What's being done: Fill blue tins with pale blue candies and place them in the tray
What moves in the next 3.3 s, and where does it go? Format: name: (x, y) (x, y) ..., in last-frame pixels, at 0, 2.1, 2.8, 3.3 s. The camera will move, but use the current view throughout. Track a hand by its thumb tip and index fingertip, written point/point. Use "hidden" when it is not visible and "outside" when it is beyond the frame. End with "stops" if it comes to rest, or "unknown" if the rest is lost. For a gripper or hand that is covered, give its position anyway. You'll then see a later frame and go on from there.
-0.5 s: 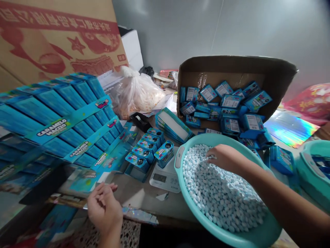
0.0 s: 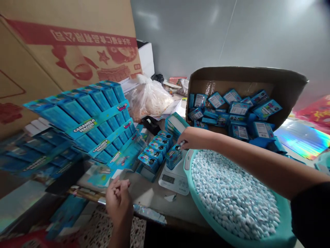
blue candy tin: (174, 156) (139, 175) (143, 168) (145, 165)
left hand: (124, 182)/(123, 179) (141, 180)/(153, 164) (160, 171)/(159, 153) (156, 155)/(142, 139)
right hand: (181, 148)/(179, 147) (223, 166)/(219, 164) (224, 167)/(219, 165) unknown

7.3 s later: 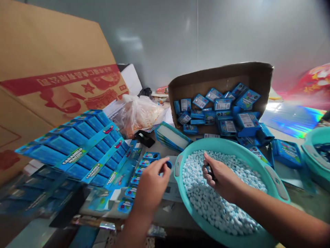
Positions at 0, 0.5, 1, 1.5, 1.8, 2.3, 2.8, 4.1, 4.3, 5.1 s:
handful of round blue caps: (210, 172) (213, 170) (215, 169) (214, 174) (216, 174) (216, 174) (216, 171) (216, 169) (212, 175) (211, 175)
round blue cap: (168, 165) (146, 157) (150, 157) (154, 157) stops
left hand: (167, 166)/(172, 160) (155, 157)/(153, 157) (156, 158)/(151, 152) (157, 159)/(158, 152) (187, 206)/(185, 209) (191, 209)/(191, 207) (184, 222)/(191, 212) (156, 171)/(155, 166) (172, 172)/(174, 167) (203, 187)/(206, 182)
right hand: (203, 153)/(204, 164) (205, 152)/(211, 170) (207, 152)/(212, 167) (206, 158)/(212, 171) (210, 157)/(215, 170) (209, 159)/(216, 174) (211, 159)/(217, 173) (208, 157)/(216, 173) (202, 156)/(207, 170) (195, 167)/(200, 174)

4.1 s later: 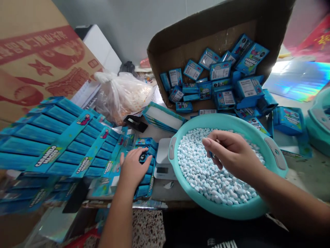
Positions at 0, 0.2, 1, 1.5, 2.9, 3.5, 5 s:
handful of round blue caps: (210, 153) (207, 158) (206, 157) (205, 157) (200, 162) hidden hidden
round blue cap: hidden hidden hidden (134, 163) (140, 169) stops
round blue cap: hidden hidden hidden hidden hidden (136, 176) (129, 183)
left hand: (149, 156)/(148, 150) (162, 158)/(165, 153) (197, 170)/(201, 166) (139, 165)/(138, 161) (203, 163)/(200, 161) (142, 170)/(142, 169) (139, 177)/(132, 184)
right hand: (201, 140)/(212, 155) (195, 139)/(201, 152) (187, 150)/(194, 156) (189, 157)/(202, 163) (192, 145)/(197, 154) (193, 144)/(196, 146) (193, 153)/(191, 144)

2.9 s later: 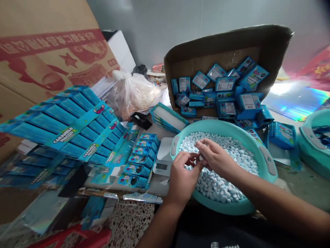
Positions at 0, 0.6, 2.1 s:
round blue cap: hidden (138, 166) (131, 171)
left hand: (203, 159)/(200, 157) (145, 161)/(145, 161) (141, 168)/(133, 173)
right hand: (195, 141)/(198, 151) (196, 140)/(198, 144) (196, 148)/(193, 142)

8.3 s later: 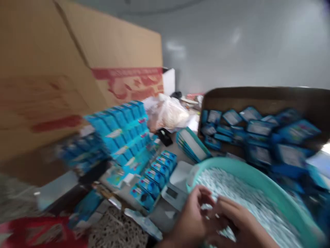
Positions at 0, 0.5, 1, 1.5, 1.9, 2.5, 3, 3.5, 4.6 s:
left hand: (230, 225)/(210, 194) (217, 209)/(207, 191) (209, 208)/(206, 202) (213, 214)/(208, 208) (213, 211)/(210, 209) (212, 210)/(210, 207) (217, 232)/(220, 215) (149, 190)/(149, 190) (148, 190)/(144, 177)
right hand: (207, 244)/(210, 228) (204, 233)/(200, 215) outside/(198, 221) (200, 244)/(206, 232) (201, 246)/(205, 232) outside/(200, 226) (215, 244)/(197, 197) (217, 205)/(213, 180) (225, 201)/(220, 193)

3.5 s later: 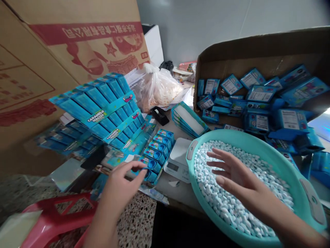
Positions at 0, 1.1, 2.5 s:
round blue cap: (144, 169) (148, 173) (151, 175)
left hand: (146, 170)/(146, 169) (147, 169)/(142, 157) (168, 141)/(165, 134)
right hand: (215, 177)/(210, 153) (224, 172)/(219, 166) (219, 171)/(213, 168)

